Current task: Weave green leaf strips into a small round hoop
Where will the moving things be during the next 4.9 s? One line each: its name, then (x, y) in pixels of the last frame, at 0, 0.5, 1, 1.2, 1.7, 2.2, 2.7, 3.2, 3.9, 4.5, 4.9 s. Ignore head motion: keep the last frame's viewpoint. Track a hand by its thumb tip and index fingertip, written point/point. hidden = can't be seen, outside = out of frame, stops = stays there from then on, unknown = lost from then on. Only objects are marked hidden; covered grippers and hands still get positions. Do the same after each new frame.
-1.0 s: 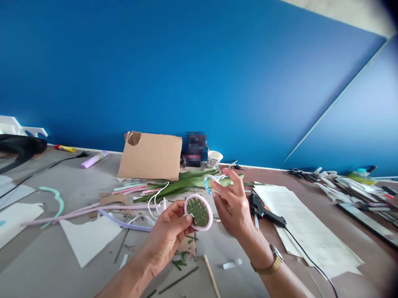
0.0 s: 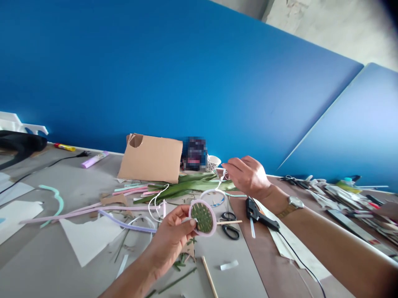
pink hoop with woven green leaves: (203, 219) (204, 221) (203, 220) (204, 221) (203, 219) (203, 219) (204, 219) (201, 214) (201, 210) (199, 210) (195, 215)
white-blue hoop with handle: (213, 197) (206, 190) (224, 191) (241, 178) (233, 172) (217, 176) (224, 175) (220, 181) (220, 189) stops
left hand: (198, 219)/(198, 213) (199, 222)/(198, 217) (198, 221)/(198, 216) (198, 221)/(198, 217) (198, 220)/(198, 216) (199, 220)/(198, 216) (199, 220)/(198, 215) (198, 214)/(198, 210) (190, 214)/(184, 196) (192, 215)/(196, 214) (187, 214)/(195, 213)
right hand: (228, 168)/(223, 171) (227, 162)/(234, 168) (244, 154)/(237, 150) (258, 142)/(259, 139) (261, 135)/(253, 143) (219, 169)/(215, 151) (231, 150)/(235, 136) (225, 163)/(217, 162) (197, 212)/(196, 208) (200, 211)/(195, 213) (197, 224)/(191, 205)

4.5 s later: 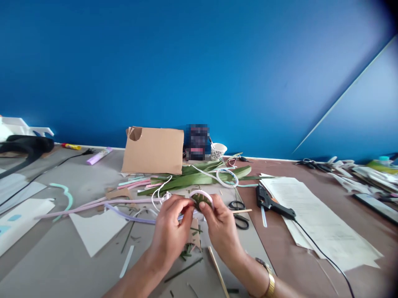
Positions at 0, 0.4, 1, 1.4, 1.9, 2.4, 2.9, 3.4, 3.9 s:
left hand: (193, 207)/(198, 206) (187, 206)/(196, 205) (186, 208)/(191, 210) (184, 208)/(189, 211) (186, 207)/(189, 212) (185, 206)/(188, 212) (187, 205)/(189, 208) (190, 208)/(192, 211) (191, 210)/(195, 211)
right hand: (201, 203)/(197, 204) (199, 217)/(190, 197) (199, 215)/(189, 201) (198, 210)/(194, 210) (199, 206)/(195, 204) (198, 207)/(195, 204) (210, 205)/(206, 196) (199, 208)/(197, 214) (201, 205)/(199, 213)

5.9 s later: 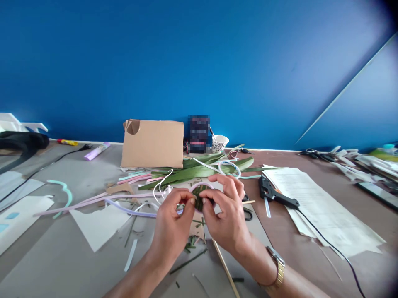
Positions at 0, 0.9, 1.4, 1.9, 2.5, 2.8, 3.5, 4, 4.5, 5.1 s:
right hand: (210, 199)/(200, 200) (210, 202)/(196, 204) (205, 199)/(199, 205) (206, 199)/(202, 207) stops

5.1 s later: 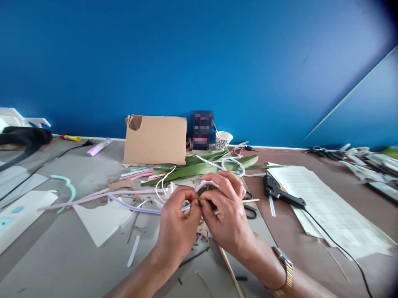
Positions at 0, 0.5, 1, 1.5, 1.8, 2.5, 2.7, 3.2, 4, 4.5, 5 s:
pink hoop with woven green leaves: (206, 193) (207, 192) (208, 192) (210, 192) (208, 193) (213, 195) (215, 194) (216, 201) (213, 194) (210, 196) (211, 192)
thin white strip: hidden hidden hidden hidden hidden (200, 198) (199, 198) (201, 189) (196, 191) (192, 193) (193, 193)
left hand: (193, 203)/(199, 206) (197, 200)/(201, 203) (194, 203)/(199, 205) (195, 203)/(199, 203) (191, 198)/(194, 198) (197, 201)/(199, 204) (197, 198)/(196, 204) (192, 198)/(193, 205) (189, 189)/(192, 196) (179, 194)/(189, 197) (189, 184)/(192, 187)
right hand: (209, 196)/(203, 206) (211, 196)/(204, 205) (210, 196)/(204, 207) (213, 196)/(207, 203) (216, 196)/(217, 178) (210, 193)/(214, 174) (213, 193)/(215, 175) (213, 196)/(208, 182) (215, 185)/(209, 182) (214, 187)/(207, 182) (216, 184)/(210, 178)

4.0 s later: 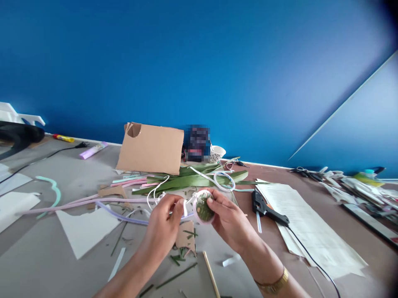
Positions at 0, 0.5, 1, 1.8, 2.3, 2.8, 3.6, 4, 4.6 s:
pink hoop with woven green leaves: (205, 207) (202, 208) (202, 205) (196, 209) (198, 209) (202, 212) (204, 208) (199, 211) (199, 211)
left hand: (182, 200)/(184, 207) (172, 205)/(181, 208) (182, 195)/(185, 198) (191, 206)/(193, 208) (188, 205)/(182, 192) (192, 210)/(186, 190) (190, 201)/(195, 201) (198, 206)/(199, 203) (201, 208)/(199, 206)
right hand: (207, 197)/(202, 194) (206, 200)/(199, 194) (208, 197)/(203, 191) (201, 212)/(195, 194) (202, 209)/(199, 192) (201, 211)/(201, 198) (213, 202)/(212, 187) (207, 211)/(206, 191) (206, 210)/(204, 193)

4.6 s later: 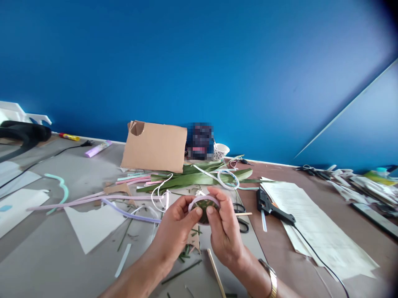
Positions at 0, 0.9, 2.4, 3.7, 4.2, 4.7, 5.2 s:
pink hoop with woven green leaves: (204, 209) (197, 203) (201, 194) (186, 186) (175, 176) (176, 177) (185, 182)
left hand: (206, 206)/(204, 204) (185, 209)/(197, 205) (199, 205)/(196, 208) (185, 197)/(181, 203) (176, 188)/(171, 192) (177, 187)/(173, 190) (185, 194)/(180, 198)
right hand: (211, 208)/(209, 191) (212, 202)/(211, 190) (203, 205)/(207, 195) (217, 194)/(213, 190) (213, 192)/(208, 190) (231, 190)/(226, 191) (216, 274)/(221, 282)

